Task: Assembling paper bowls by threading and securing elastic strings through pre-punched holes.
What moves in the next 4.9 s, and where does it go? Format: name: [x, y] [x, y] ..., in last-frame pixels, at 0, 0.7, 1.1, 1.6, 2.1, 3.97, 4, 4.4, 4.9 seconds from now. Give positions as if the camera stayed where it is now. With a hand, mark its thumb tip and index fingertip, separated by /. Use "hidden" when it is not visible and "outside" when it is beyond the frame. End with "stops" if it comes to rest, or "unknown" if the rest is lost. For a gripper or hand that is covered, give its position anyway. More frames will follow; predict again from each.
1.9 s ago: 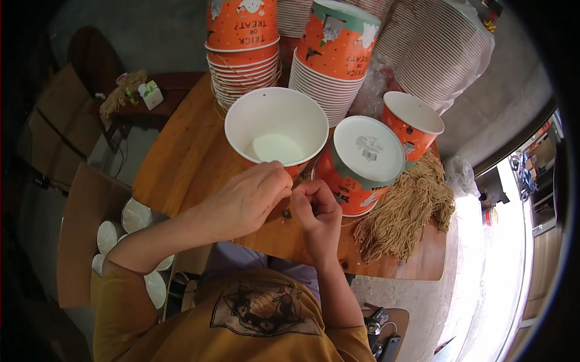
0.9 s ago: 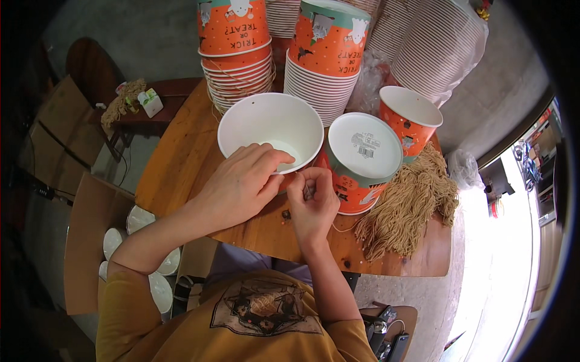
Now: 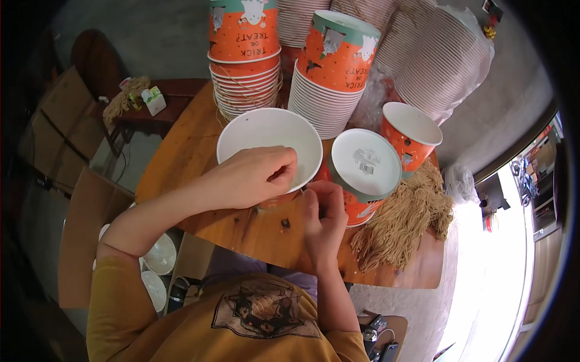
orange paper bowl with white interior: [269, 145] [246, 151] [247, 150] [248, 150] [233, 159] [233, 163] [233, 164] [248, 158] [248, 158]
tan string: [303, 191] [276, 182] [290, 182] [293, 183] [266, 199] [272, 196] [274, 194] [301, 181] [293, 199]
left hand: [286, 180]/[280, 179] [276, 193]/[282, 182] [280, 191]/[282, 187] [278, 185]/[276, 187] [265, 188]/[265, 186] [272, 209]/[275, 213] [273, 207]/[277, 213] [288, 194]/[293, 198] [291, 192]/[297, 194]
right hand: [305, 192]/[310, 188] [282, 185]/[276, 186] [292, 185]/[289, 174] [294, 186]/[297, 170] [281, 194]/[286, 175] [286, 169]/[277, 165] [291, 170]/[282, 166] [298, 206]/[305, 196] [297, 199]/[295, 201]

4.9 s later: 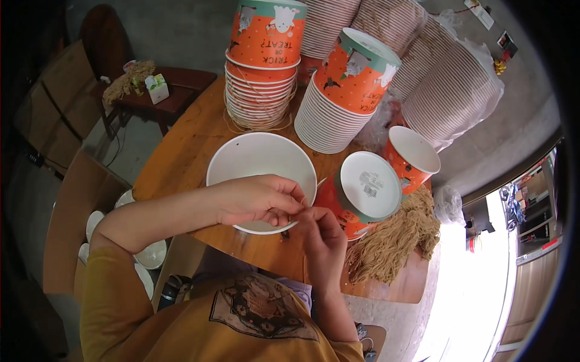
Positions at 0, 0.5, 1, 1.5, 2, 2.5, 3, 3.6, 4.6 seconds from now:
left hand: [300, 207]/[304, 208] [295, 211]/[301, 205] [291, 215]/[303, 195] [289, 216]/[288, 207] [293, 212]/[291, 205] [295, 210]/[298, 192] [301, 210]/[304, 188] [306, 212]/[301, 186] [302, 212]/[310, 187]
right hand: [305, 214]/[303, 216] [322, 217]/[319, 207] [302, 215]/[308, 210] [300, 214]/[308, 213] [301, 218]/[309, 215] [304, 213]/[312, 214] [311, 219]/[317, 210] [315, 218]/[317, 212] [312, 216]/[315, 215]

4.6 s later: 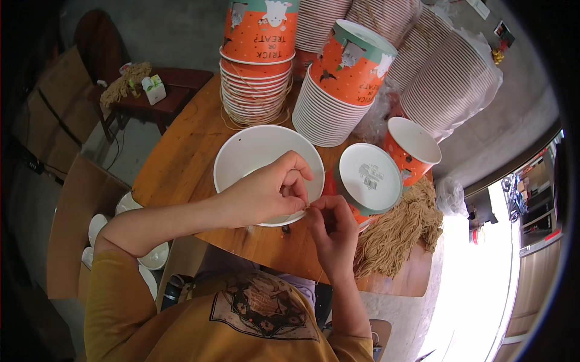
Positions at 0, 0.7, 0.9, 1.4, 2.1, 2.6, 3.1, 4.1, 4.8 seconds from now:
orange paper bowl with white interior: [267, 163] [268, 163] [267, 161] [268, 168] [268, 169] [268, 169] [272, 160] [273, 173] [271, 171]
tan string: [306, 208] [304, 206] [304, 207] [306, 210] [309, 209] [313, 212] [312, 220] [268, 182] [268, 174]
left hand: [302, 207]/[308, 181] [307, 206]/[303, 183] [307, 205]/[302, 180] [302, 210]/[312, 182] [302, 214]/[312, 189] [302, 210]/[309, 187] [289, 189]/[297, 176] [243, 202]/[244, 194] [241, 204]/[248, 196]
right hand: [312, 210]/[315, 209] [320, 218]/[314, 207] [320, 218]/[313, 205] [308, 210]/[314, 205] [318, 206]/[313, 209] [317, 220]/[323, 208] [315, 227]/[319, 225] [280, 177]/[283, 175] [282, 162]/[290, 168]

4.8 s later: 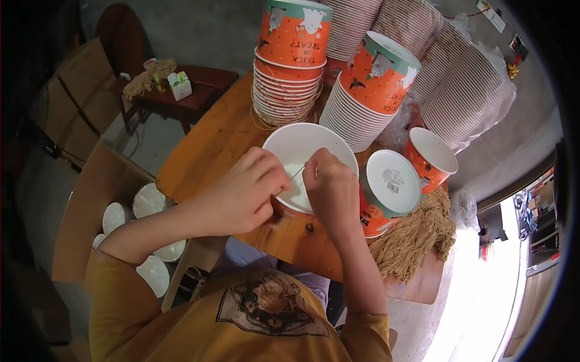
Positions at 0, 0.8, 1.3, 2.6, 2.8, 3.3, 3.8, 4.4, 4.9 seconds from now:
orange paper bowl with white interior: [301, 169] [278, 160] [278, 166] stops
tan string: [298, 173] [328, 163] [326, 164] [321, 176] [325, 175] [324, 174] stops
left hand: [272, 199]/[280, 191] [242, 129]/[251, 129] [318, 243]/[324, 204] [281, 252]/[277, 248] [288, 248]/[283, 240] [287, 223]/[285, 210] [281, 207]/[288, 196] stops
right hand: [312, 162]/[319, 168] [390, 188]/[380, 184] [371, 187]/[364, 173] [322, 241]/[330, 222] [293, 247]/[299, 223] [310, 221]/[319, 223] [306, 212]/[313, 213] [301, 212]/[309, 209] [304, 208]/[310, 206]

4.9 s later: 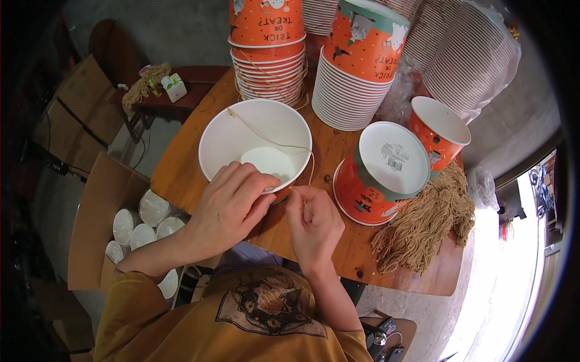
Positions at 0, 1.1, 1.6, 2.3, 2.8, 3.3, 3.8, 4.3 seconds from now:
orange paper bowl with white interior: [256, 153] [257, 152] [255, 142] [244, 129] [250, 126] [253, 133] [252, 140] [252, 140]
tan string: [310, 152] [309, 151] [302, 147] [298, 139] [307, 157] [292, 140] [280, 139] [296, 173]
left hand: [268, 199]/[273, 183] [271, 182]/[276, 177] [282, 180]/[278, 181] [277, 163]/[281, 153] [294, 165]/[297, 168] [302, 178]/[304, 186] [306, 176]/[302, 186] [296, 179]/[312, 175]
right hand: [293, 196]/[299, 193] [288, 192]/[296, 193] [291, 188]/[300, 192] [286, 170]/[289, 172] [317, 191]/[326, 186] [315, 162]/[316, 158] [310, 191]/[319, 184] [295, 196]/[300, 191]

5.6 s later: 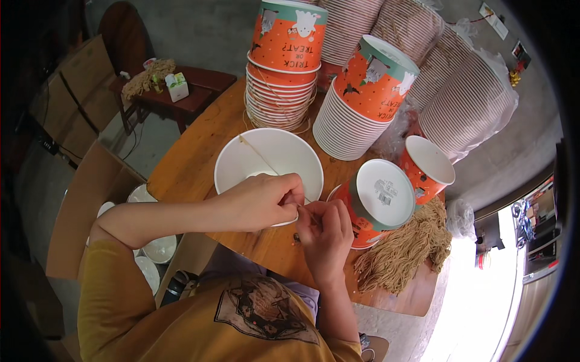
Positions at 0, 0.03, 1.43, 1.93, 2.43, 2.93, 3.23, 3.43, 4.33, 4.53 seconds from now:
tan string: [274, 169] [274, 169] [267, 161] [266, 160] [267, 160] [270, 160] [275, 168] [277, 169] [281, 173] [281, 173]
left hand: [290, 211]/[288, 206] [290, 210]/[288, 206] [302, 209]/[308, 181] [299, 207]/[305, 181] [298, 208]/[305, 184] [299, 209]/[305, 186] [300, 215]/[310, 190] [299, 215]/[306, 196] [299, 215]/[295, 215] [299, 216]/[294, 216]
right hand: [302, 210]/[311, 210] [302, 211]/[312, 211] [312, 212]/[317, 203] [307, 213]/[315, 209] [311, 212]/[311, 212] [308, 214]/[314, 210] [308, 213]/[313, 213] [309, 213]/[314, 214] [300, 225]/[315, 212] [309, 221]/[317, 219]

